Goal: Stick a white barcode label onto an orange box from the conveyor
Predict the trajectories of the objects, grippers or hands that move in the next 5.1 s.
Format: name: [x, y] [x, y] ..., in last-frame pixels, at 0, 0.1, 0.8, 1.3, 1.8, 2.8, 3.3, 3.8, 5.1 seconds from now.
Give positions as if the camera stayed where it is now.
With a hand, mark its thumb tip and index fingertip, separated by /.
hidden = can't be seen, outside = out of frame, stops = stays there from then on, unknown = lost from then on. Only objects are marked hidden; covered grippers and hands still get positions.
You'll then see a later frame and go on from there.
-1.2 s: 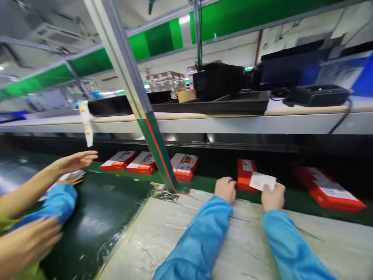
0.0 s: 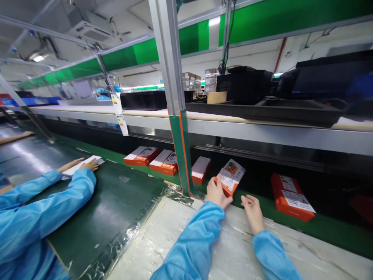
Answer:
white barcode label: hidden hidden [244, 201] [244, 199] [242, 200] [278, 195] hidden hidden [243, 204]
orange box with white labels: [231, 177] [238, 180] [249, 184] [217, 164] [223, 170] [271, 188] [271, 188] [271, 188] hidden
orange box with white labels: [165, 161] [165, 161] [165, 161] [165, 161] [165, 161] [165, 161] [165, 161] [202, 168] [204, 160]
left hand: [229, 196]/[220, 175] [234, 201]/[227, 179] [238, 205]/[234, 185] [215, 172]/[204, 164] [221, 183]/[210, 171] [257, 202]/[261, 190] [211, 179]/[207, 170] [210, 180]/[198, 171] [207, 166]/[196, 158]
right hand: [243, 195]/[247, 196] [244, 195]/[245, 196] [248, 204]/[244, 201] [250, 201]/[245, 200] [248, 202]/[245, 201] [286, 202]/[291, 200] [273, 192]/[284, 184] [248, 207]/[251, 198] [248, 207]/[246, 208]

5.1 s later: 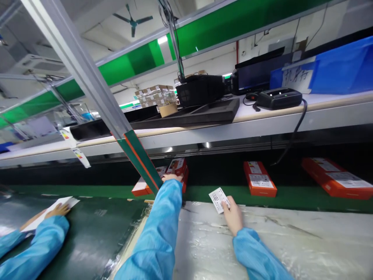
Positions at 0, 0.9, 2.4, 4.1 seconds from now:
orange box with white labels: [177, 169] [187, 174] [224, 177] hidden
left hand: [183, 173]/[172, 168] [193, 185]/[182, 180] [185, 183]/[173, 180] [182, 173]/[173, 169]
right hand: [223, 201]/[223, 203] [224, 202]/[225, 204] [234, 178]/[243, 172] [222, 202]/[222, 199]

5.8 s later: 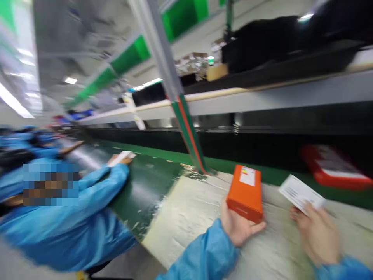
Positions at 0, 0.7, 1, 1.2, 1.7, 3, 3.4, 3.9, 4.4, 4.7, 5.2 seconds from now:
white barcode label: [301, 194] [305, 246] [302, 249] [301, 252] outside [321, 259] [295, 230] [280, 231] [279, 231] [279, 231] [281, 233]
orange box with energy sticker: [245, 192] [274, 212] [274, 212] [274, 212] [274, 212] [274, 212] [265, 208] [258, 203] [256, 202] stops
left hand: [231, 195]/[259, 202] [280, 253]/[280, 263] [282, 253]/[276, 259] [281, 254]/[278, 265] outside [293, 262]/[290, 261] [272, 254]/[263, 210] [259, 249]/[257, 226] stops
right hand: [311, 209]/[304, 202] [321, 257]/[309, 242] [318, 259]/[307, 243] [316, 261]/[305, 246] outside [323, 261]/[313, 245] [298, 221]/[297, 227] [283, 223]/[290, 237] [281, 223]/[289, 239] [281, 223]/[290, 238] [283, 227]/[292, 241]

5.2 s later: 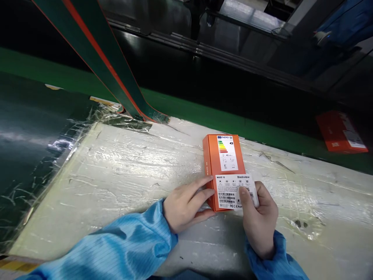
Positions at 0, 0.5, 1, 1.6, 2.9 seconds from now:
left hand: [215, 213]/[213, 191] [214, 213]/[213, 191] [214, 213]/[212, 191] [214, 213]/[212, 192] [226, 237]/[224, 190]

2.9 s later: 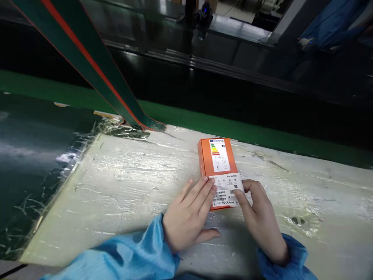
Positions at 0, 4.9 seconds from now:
white barcode label: [226, 191] [266, 105]
orange box with energy sticker: [219, 173] [275, 98]
right hand: [237, 191]/[237, 191] [256, 115]/[277, 106]

